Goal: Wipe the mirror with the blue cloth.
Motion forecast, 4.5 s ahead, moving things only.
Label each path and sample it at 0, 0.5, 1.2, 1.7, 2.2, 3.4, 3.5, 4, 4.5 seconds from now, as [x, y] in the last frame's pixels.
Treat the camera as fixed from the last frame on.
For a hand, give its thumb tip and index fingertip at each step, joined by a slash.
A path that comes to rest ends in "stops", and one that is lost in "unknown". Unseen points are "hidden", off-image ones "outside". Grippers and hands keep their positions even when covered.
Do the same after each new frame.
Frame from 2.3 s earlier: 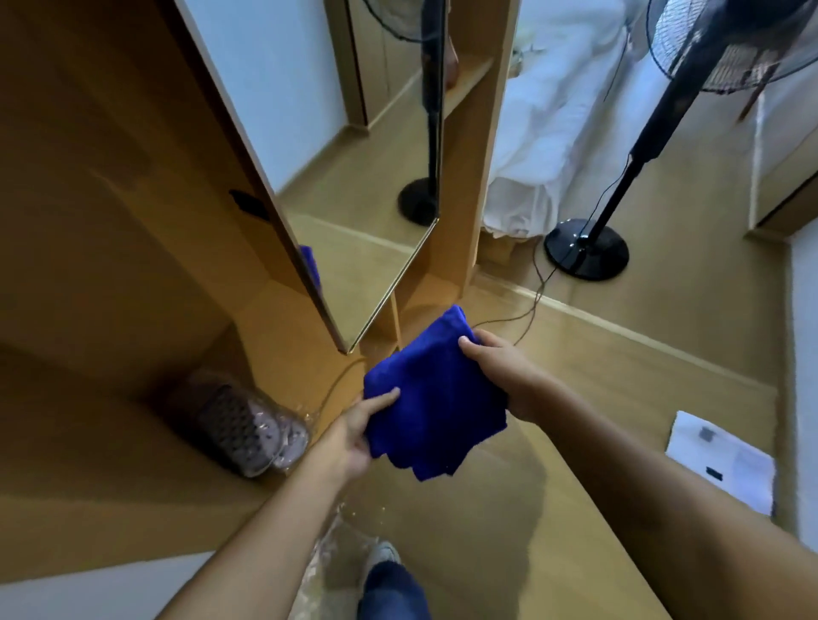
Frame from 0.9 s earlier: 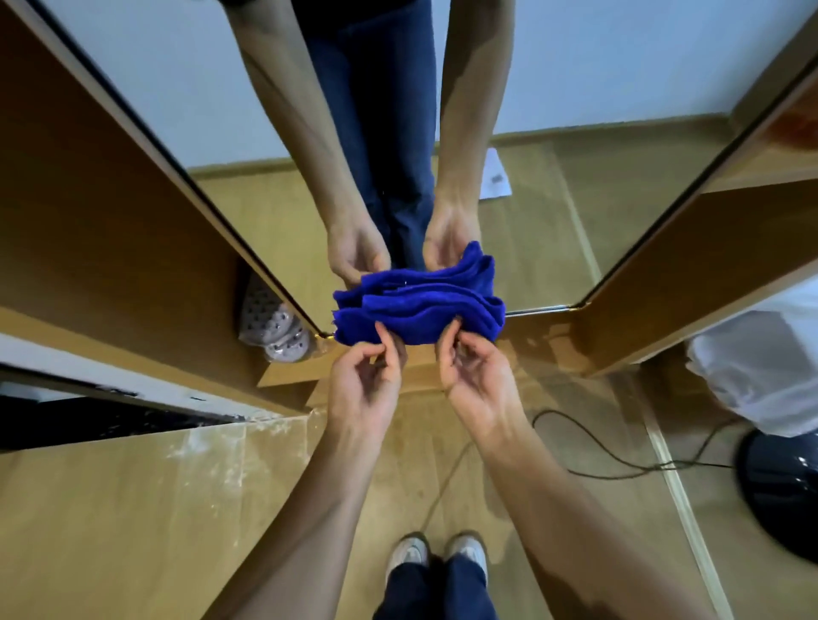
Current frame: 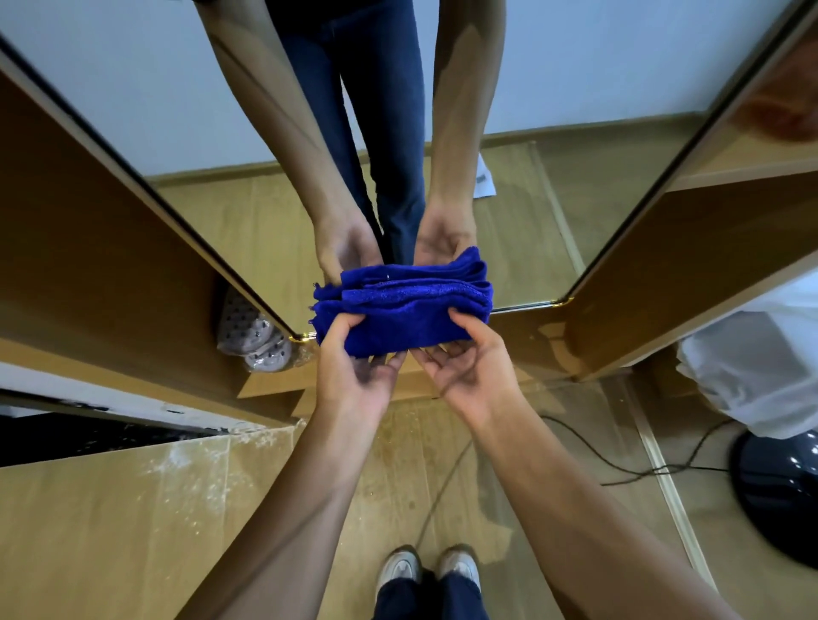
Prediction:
blue cloth: [403, 320] [403, 313] [412, 324] [414, 315] [462, 307] [514, 289] [515, 282] [519, 258] [542, 216]
left hand: [372, 311]/[364, 298] [361, 310]/[336, 332] [389, 321]/[412, 299] [402, 327]/[403, 286] [451, 317]/[465, 280] [562, 278]/[623, 246] [573, 273]/[630, 240] [605, 247]/[632, 205] [644, 187]/[665, 151]
right hand: [441, 316]/[436, 307] [441, 308]/[441, 304] [441, 349]/[460, 347] [408, 316]/[427, 284] [455, 307]/[485, 277] [566, 272]/[621, 228] [568, 266]/[616, 222] [586, 247]/[631, 203] [613, 200]/[682, 167]

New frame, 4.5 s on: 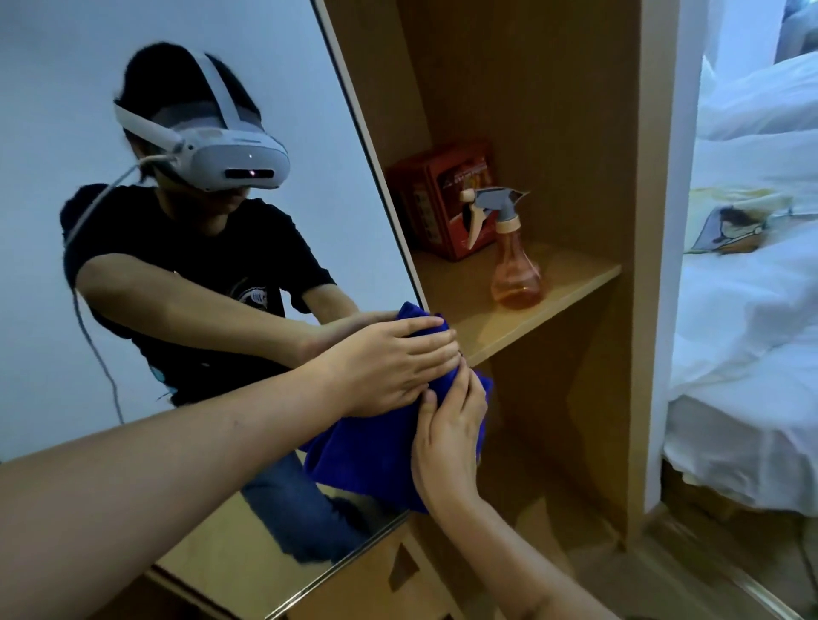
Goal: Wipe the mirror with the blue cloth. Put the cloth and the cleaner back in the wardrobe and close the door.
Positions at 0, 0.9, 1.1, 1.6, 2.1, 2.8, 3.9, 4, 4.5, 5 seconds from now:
blue cloth: [390, 419] [242, 131] [188, 21] outside outside outside [502, 95] [497, 97] [461, 197] [468, 255]
left hand: [427, 378]/[442, 350] outside outside outside unknown
right hand: [429, 389]/[460, 352] outside outside outside unknown

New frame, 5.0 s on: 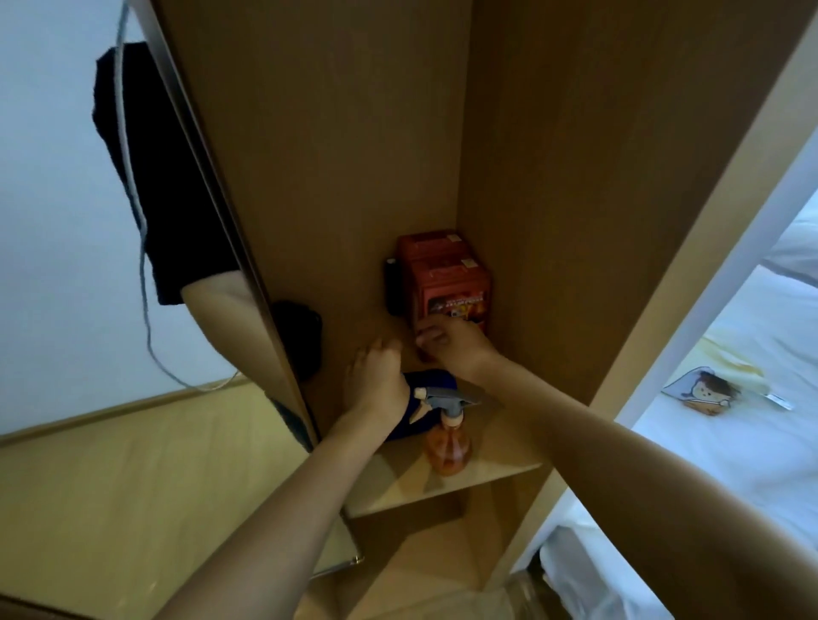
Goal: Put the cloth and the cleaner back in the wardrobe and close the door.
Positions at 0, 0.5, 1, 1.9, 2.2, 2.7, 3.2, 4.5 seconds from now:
blue cloth: [419, 399] [401, 404] stops
framed pull-out mirror: [128, 307] [128, 307] [8, 325] outside outside outside outside outside
left hand: [392, 360]/[399, 341] [392, 446]/[391, 421] [342, 558]/[321, 524] outside/[224, 619] outside outside outside outside
right hand: [423, 338]/[415, 327] [336, 297]/[319, 292] [251, 335]/[236, 321] [140, 544]/[131, 457] outside outside unknown

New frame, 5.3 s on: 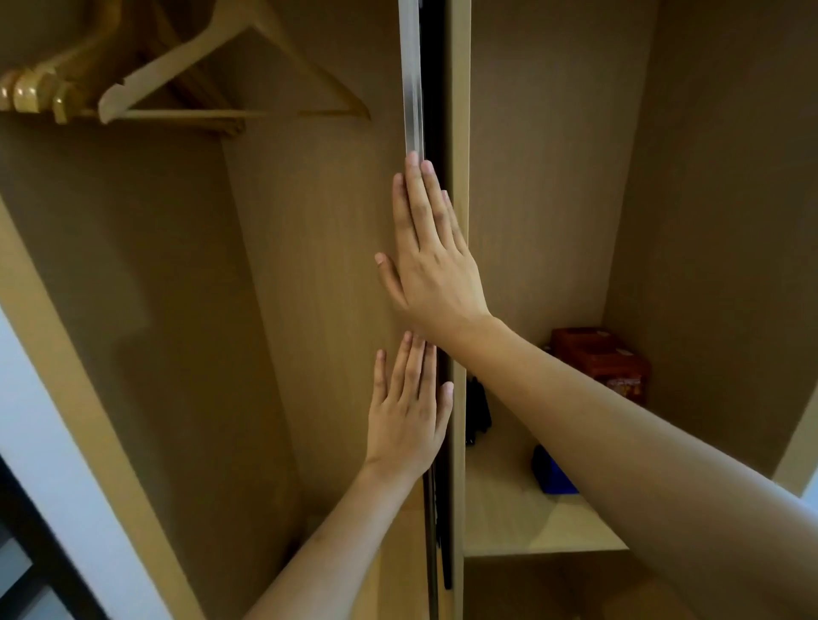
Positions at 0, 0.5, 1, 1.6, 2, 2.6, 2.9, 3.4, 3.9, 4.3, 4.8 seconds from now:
framed pull-out mirror: [422, 281] [421, 470] stops
orange spray bottle: [633, 478] [633, 478] [633, 478] [633, 478] [633, 478] [627, 476] [632, 493] [638, 594] outside outside outside
left hand: [446, 381]/[423, 336] [428, 533]/[417, 473] outside [632, 573]/[607, 531] [608, 519]/[595, 492] [579, 507]/[573, 486] [612, 529]/[593, 492] outside/[639, 597] outside outside outside
right hand: [384, 245]/[405, 174] [453, 496]/[459, 429] outside/[601, 609] [718, 576]/[708, 543] [662, 513]/[665, 490] [616, 472]/[622, 468] [623, 490]/[629, 488] [624, 577]/[630, 577] outside outside outside

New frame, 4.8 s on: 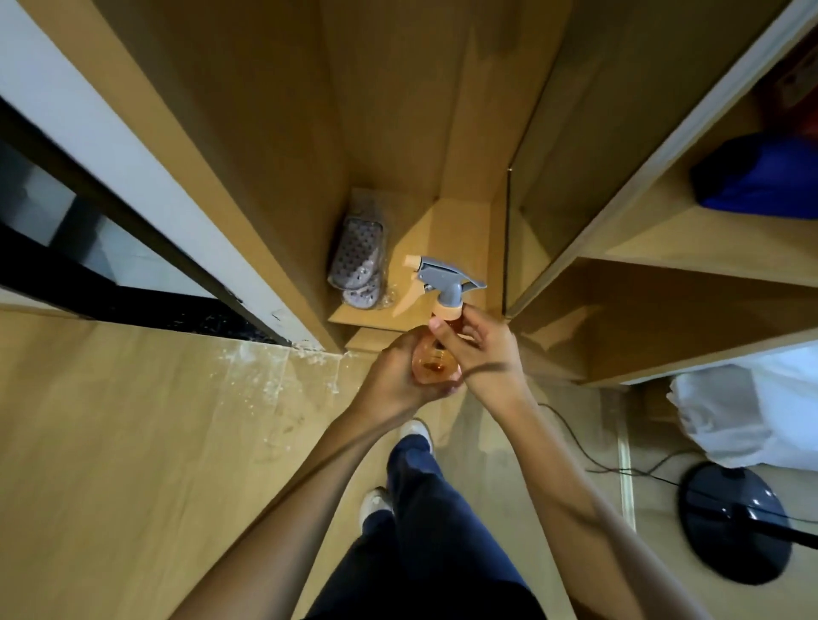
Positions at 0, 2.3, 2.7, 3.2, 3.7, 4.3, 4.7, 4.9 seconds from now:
orange spray bottle: [438, 332] [423, 246] [426, 248] [426, 248] [426, 248] hidden hidden hidden
left hand: [467, 388]/[450, 335] [425, 272]/[412, 246] [411, 298]/[396, 272] [471, 383]/[451, 340] [717, 437]/[695, 375] [789, 259]/[765, 210] [752, 197]/[718, 172] [752, 179]/[698, 153]
right hand: [430, 318]/[432, 317] [416, 257]/[430, 248] [402, 290]/[426, 279] [496, 387]/[516, 362] [772, 454]/[788, 424] outside outside [812, 192]/[802, 197]

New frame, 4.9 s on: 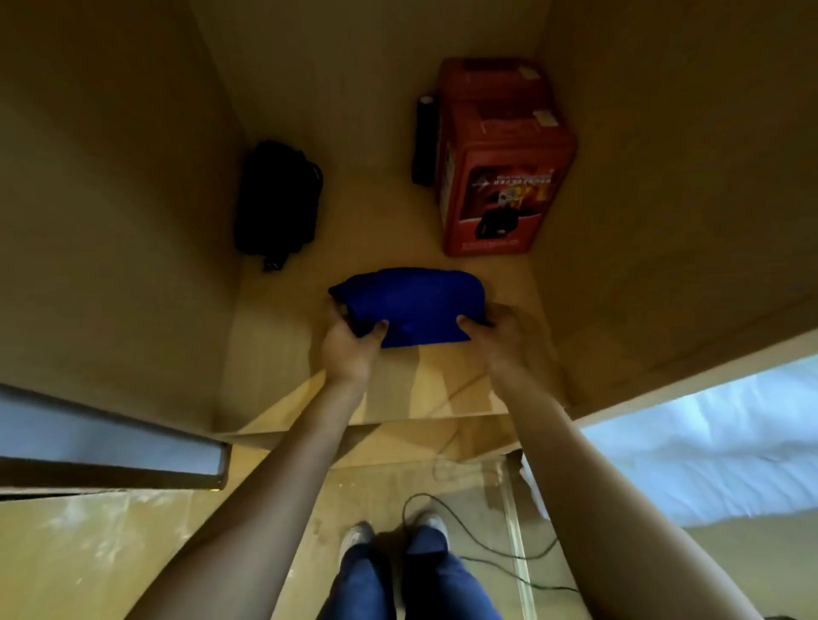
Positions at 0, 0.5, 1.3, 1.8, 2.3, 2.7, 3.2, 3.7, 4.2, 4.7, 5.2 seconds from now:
blue cloth: [410, 307] [410, 318] [396, 379] [394, 295] [392, 338] [394, 354] [400, 364] stops
left hand: [383, 317]/[338, 293] [379, 309]/[369, 323] [363, 360]/[365, 371] [349, 302]/[330, 248] [370, 373]/[371, 348] [354, 394]/[363, 371] [355, 322]/[323, 304] [353, 303]/[347, 295] [359, 332]/[362, 322] [365, 330]/[367, 318] [365, 314]/[363, 301]
right hand: [457, 314]/[465, 312] [449, 326]/[445, 310] [435, 392]/[434, 387] [433, 308]/[443, 275] [439, 366]/[447, 322] [453, 375]/[450, 319] [440, 318]/[452, 312] [437, 298]/[443, 295] [440, 314]/[430, 303] [438, 316]/[420, 284] [440, 320]/[453, 311]

